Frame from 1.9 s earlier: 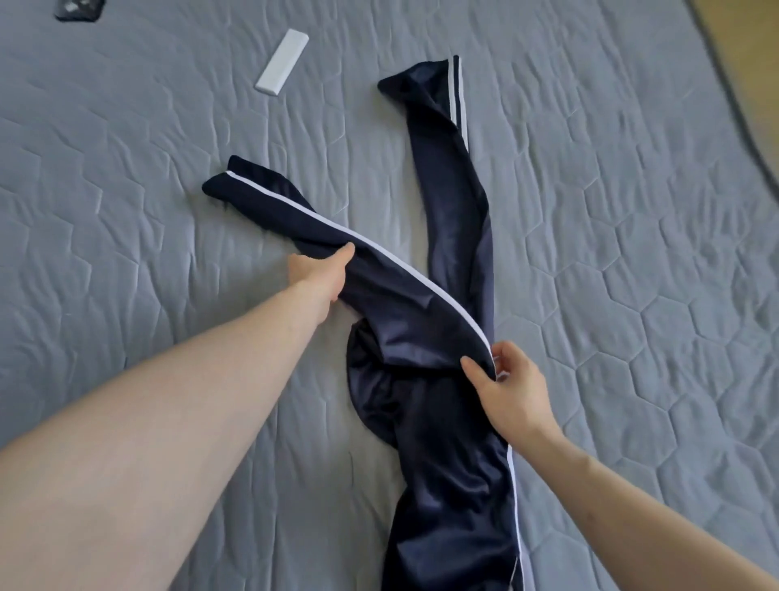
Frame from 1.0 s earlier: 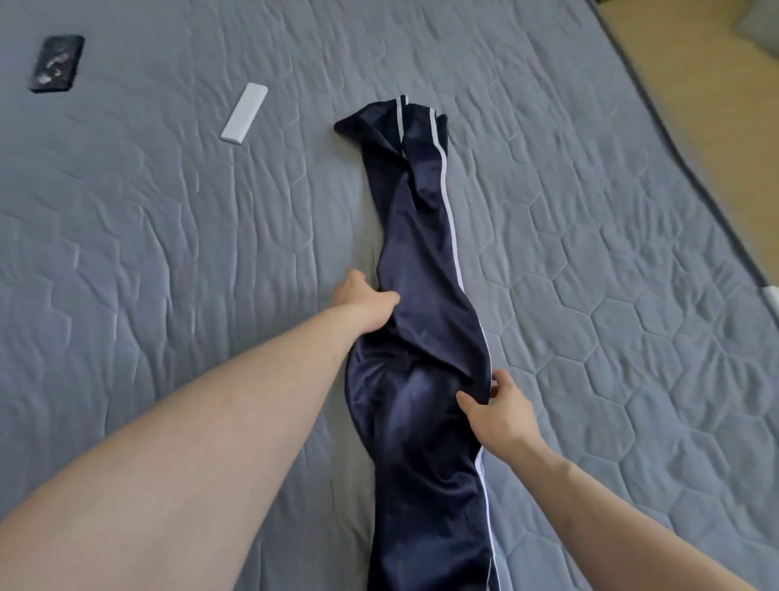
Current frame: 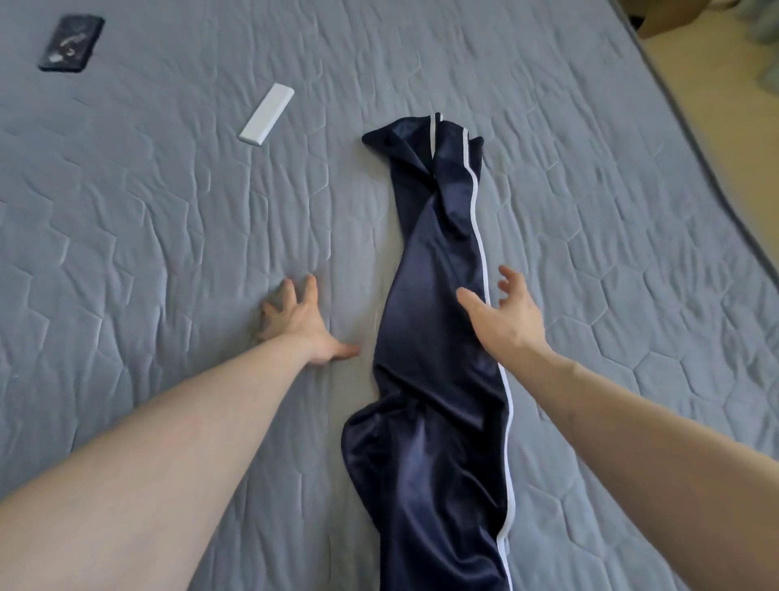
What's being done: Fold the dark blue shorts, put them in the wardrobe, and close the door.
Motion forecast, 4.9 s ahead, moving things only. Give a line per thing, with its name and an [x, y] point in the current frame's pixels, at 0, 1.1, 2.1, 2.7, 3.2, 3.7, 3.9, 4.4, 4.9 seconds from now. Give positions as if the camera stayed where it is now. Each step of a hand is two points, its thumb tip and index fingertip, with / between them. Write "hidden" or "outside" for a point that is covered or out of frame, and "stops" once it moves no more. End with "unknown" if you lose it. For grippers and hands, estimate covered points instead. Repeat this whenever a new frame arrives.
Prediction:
dark blue track pants with white stripes: [436, 390] [423, 342] [434, 438] [433, 513] [441, 453] [435, 405] [432, 402] [434, 405] outside
left hand: [363, 351]/[307, 275] [333, 344]/[315, 269] outside outside [355, 533]/[393, 556] [382, 479]/[347, 462] [409, 517]/[348, 498] [407, 516]/[392, 514] outside
right hand: [463, 287]/[502, 264] [408, 241]/[419, 211] outside outside outside [499, 493]/[544, 448] [478, 499]/[531, 477] [474, 503]/[476, 494] outside

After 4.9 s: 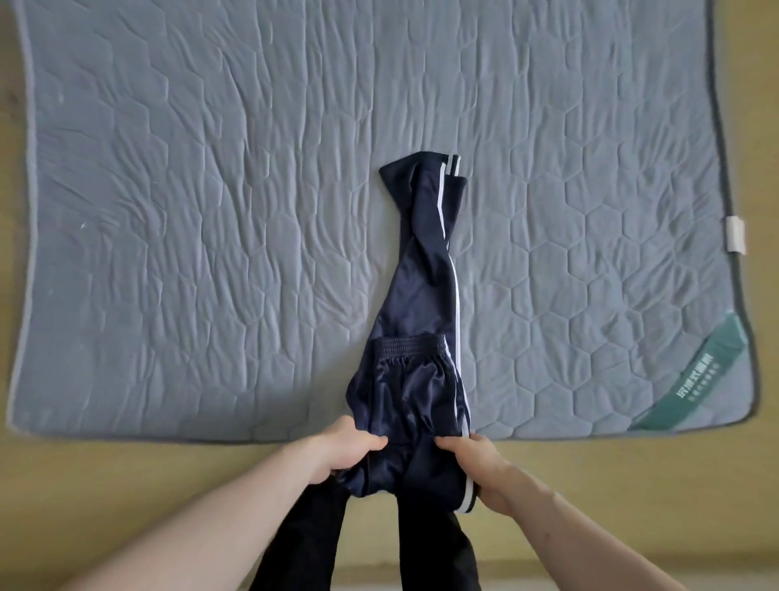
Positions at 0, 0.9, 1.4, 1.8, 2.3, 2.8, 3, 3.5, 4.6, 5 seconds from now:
dark blue track pants with white stripes: [411, 366] [416, 258] [426, 264] [426, 273] [287, 337] hidden hidden hidden hidden hidden
left hand: [392, 443]/[380, 438] [395, 186]/[361, 200] [454, 219]/[433, 175] [382, 227]/[381, 216] outside/[56, 201] unknown
right hand: [433, 446]/[436, 442] [464, 234]/[476, 242] [428, 299]/[448, 321] [472, 303]/[484, 292] [495, 296]/[498, 247] unknown

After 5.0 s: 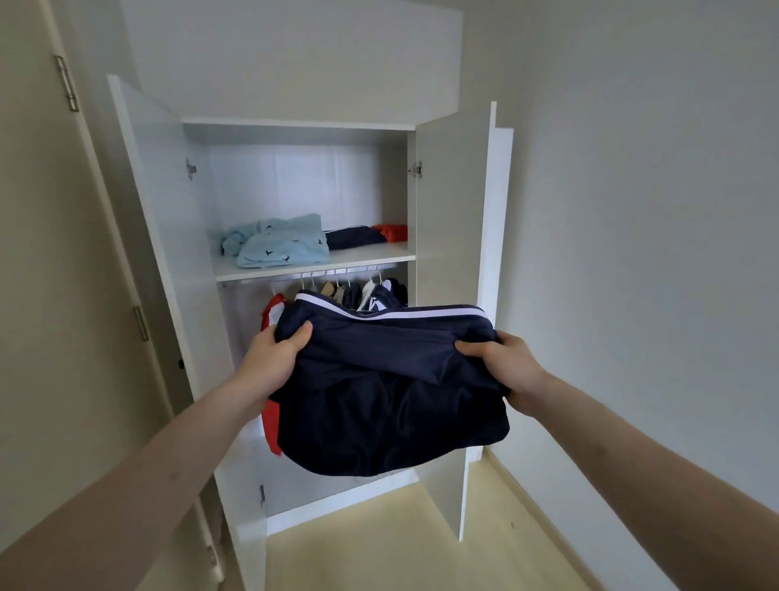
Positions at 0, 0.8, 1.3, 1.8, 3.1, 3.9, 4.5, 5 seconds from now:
dark blue track pants with white stripes: [389, 384] [387, 278] [364, 252] [359, 248] [363, 244] stops
left hand: [312, 322]/[313, 326] [341, 241]/[338, 245] [323, 221]/[324, 225] [322, 221]/[321, 228] [349, 245]/[347, 238] [346, 249]/[342, 247] [348, 250]/[346, 244] [351, 256]/[343, 248]
right hand: [454, 346]/[461, 334] [424, 256]/[425, 252] [394, 239]/[395, 235] [384, 234]/[387, 232] [358, 249]/[365, 239] [360, 237]/[362, 229] [361, 246]/[362, 238] [364, 253]/[369, 243]

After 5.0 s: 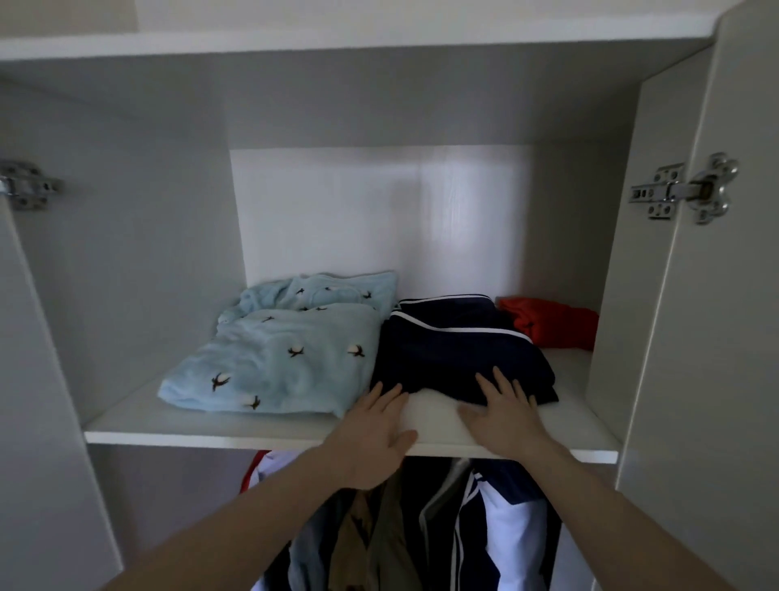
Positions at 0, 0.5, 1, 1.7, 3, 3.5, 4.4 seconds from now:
white wardrobe door with black knob: [37, 451] [37, 451] outside outside [148, 439] [129, 440] [166, 435]
white wardrobe door with black knob: [718, 366] [718, 366] [718, 366] [718, 366] [648, 504] [492, 410] [502, 388]
left hand: [415, 427]/[404, 388] outside unknown
right hand: [461, 403]/[478, 369] outside/[231, 555] outside unknown

